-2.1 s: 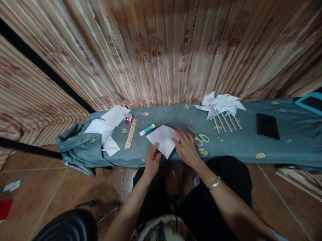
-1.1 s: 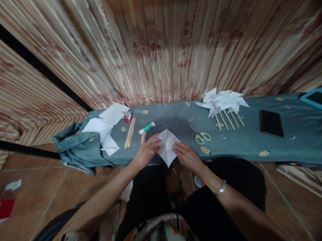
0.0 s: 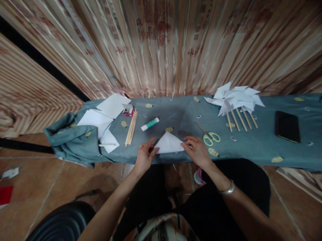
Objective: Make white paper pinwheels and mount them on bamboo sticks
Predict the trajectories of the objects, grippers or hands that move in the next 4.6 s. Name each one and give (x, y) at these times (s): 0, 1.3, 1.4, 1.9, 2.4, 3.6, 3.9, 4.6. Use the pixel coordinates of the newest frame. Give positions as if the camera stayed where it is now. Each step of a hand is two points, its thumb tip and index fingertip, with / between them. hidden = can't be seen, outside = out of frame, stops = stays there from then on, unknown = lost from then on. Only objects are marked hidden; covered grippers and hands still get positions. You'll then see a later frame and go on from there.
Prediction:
left hand: (157, 148)/(155, 138) (158, 145)/(161, 143) (158, 146)/(161, 143) (159, 146)/(161, 144) (160, 146)/(168, 141) (161, 146)/(168, 141) (161, 146)/(168, 141) (155, 164)/(165, 150)
right hand: (182, 142)/(183, 147) (182, 141)/(184, 146) (182, 141)/(184, 146) (182, 141)/(184, 146) (182, 141)/(183, 145) (185, 159)/(177, 149) (197, 158)/(190, 146) (182, 162)/(172, 151)

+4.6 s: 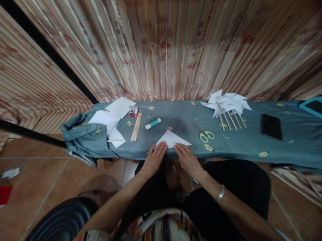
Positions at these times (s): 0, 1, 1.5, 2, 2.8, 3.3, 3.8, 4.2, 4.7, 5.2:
creased white paper square: (170, 139) (167, 142) (171, 140) (175, 138) (166, 130) (157, 125) (162, 126) stops
green-handled scissors: (204, 134) (204, 134) (204, 134) (204, 134) (198, 135) (187, 142) (184, 151) stops
left hand: (157, 158)/(166, 146) (158, 153)/(165, 154) (163, 149)/(164, 148) (169, 144)/(166, 143) (159, 133)/(158, 132) (153, 130)/(151, 130) (155, 131)/(153, 130) stops
right hand: (181, 156)/(173, 147) (180, 144)/(177, 140) (186, 143)/(185, 142) (193, 136)/(190, 133) (200, 138)/(200, 135) (187, 144)/(182, 143) (184, 156)/(179, 152) (183, 154)/(178, 151) stops

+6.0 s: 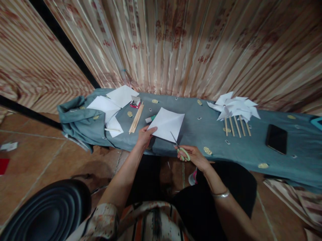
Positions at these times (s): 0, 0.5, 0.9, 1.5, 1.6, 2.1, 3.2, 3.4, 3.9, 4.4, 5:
creased white paper square: (167, 125) (167, 125) (169, 127) (168, 126) (169, 126) (169, 127) (170, 127) (170, 127) (169, 127) (165, 124) (173, 134)
green-handled scissors: (181, 149) (180, 149) (180, 149) (179, 148) (179, 148) (179, 147) (179, 146) (178, 146) (178, 146) (182, 147) (205, 132)
left hand: (159, 128)/(157, 126) (159, 128)/(156, 126) (160, 129)/(158, 128) (160, 129)/(158, 128) (160, 129)/(158, 128) (161, 129)/(159, 128) (161, 130)/(159, 129) (161, 130)/(159, 129) (161, 130)/(159, 129) (158, 128)/(156, 126) (164, 133)/(162, 132)
right hand: (179, 152)/(174, 149) (177, 153)/(174, 150) (177, 151)/(173, 149) (176, 150)/(174, 149) (175, 151)/(174, 149) (174, 150)/(173, 149) (174, 149)/(176, 151) (173, 148)/(176, 150) (173, 148)/(176, 150) (180, 152)/(179, 151) (195, 135)/(199, 129)

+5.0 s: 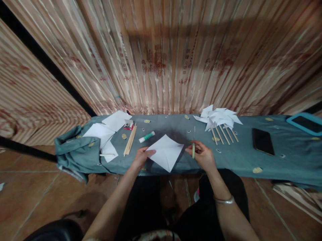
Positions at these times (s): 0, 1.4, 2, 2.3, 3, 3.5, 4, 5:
creased white paper square: (166, 151) (159, 131) (159, 130) (159, 129) (159, 131) (159, 131) (157, 131) (159, 133)
green-handled scissors: (194, 145) (179, 151) (173, 161) (173, 162) (172, 163) (171, 162) stops
left hand: (157, 151)/(155, 150) (163, 138)/(158, 136) (162, 138)/(158, 136) (162, 138)/(159, 137) (162, 139)/(159, 138) (161, 138)/(158, 137) (160, 138)/(157, 138) (162, 142)/(158, 138)
right hand: (186, 149)/(189, 142) (173, 150)/(172, 152) (167, 165)/(166, 164) stops

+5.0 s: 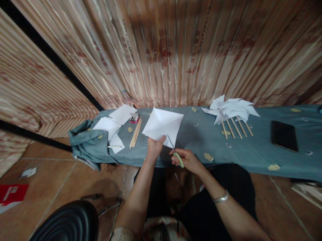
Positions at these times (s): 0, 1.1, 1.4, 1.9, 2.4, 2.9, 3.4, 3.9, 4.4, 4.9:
creased white paper square: (164, 126) (167, 128) (167, 128) (168, 128) (168, 129) (168, 129) (161, 127) (162, 129) (176, 146) (180, 131)
green-handled scissors: (176, 153) (177, 152) (178, 152) (178, 152) (178, 152) (178, 152) (177, 152) (198, 139) (198, 138) (200, 136)
left hand: (166, 135)/(163, 131) (170, 138)/(167, 134) (170, 138)/(167, 134) (171, 139)/(167, 134) (171, 139)/(167, 133) (171, 139)/(167, 133) (164, 135)/(160, 131) (161, 137)/(159, 134) (171, 154)/(170, 148) (160, 135)/(166, 140)
right hand: (170, 158)/(169, 156) (170, 157)/(172, 147) (171, 157)/(172, 149) (171, 156)/(176, 152) (171, 155)/(176, 152) (171, 156)/(176, 153) (172, 157)/(172, 149) (193, 139)/(191, 139) (190, 142)/(190, 139) (192, 134)/(194, 134)

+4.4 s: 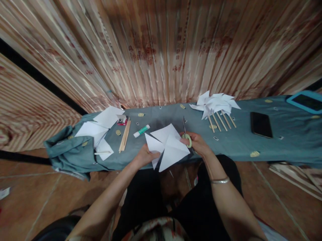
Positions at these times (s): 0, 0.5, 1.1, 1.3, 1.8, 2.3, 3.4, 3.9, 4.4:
creased white paper square: (166, 146) (170, 129) (161, 132) (161, 133) (160, 133) (149, 129) (145, 124) stops
green-handled scissors: (187, 136) (189, 133) (176, 140) (176, 141) (178, 139) (173, 146) (162, 156) stops
left hand: (162, 155)/(161, 149) (149, 137)/(156, 140) (166, 140)/(164, 136) (166, 141)/(164, 137) (167, 142)/(164, 137) (154, 139)/(150, 132) (149, 138)/(148, 136) stops
right hand: (180, 141)/(180, 137) (181, 132)/(184, 131) (169, 138)/(171, 137) (169, 139)/(172, 141) (171, 135)/(172, 141) (169, 145)/(165, 147) (156, 158)/(155, 157) stops

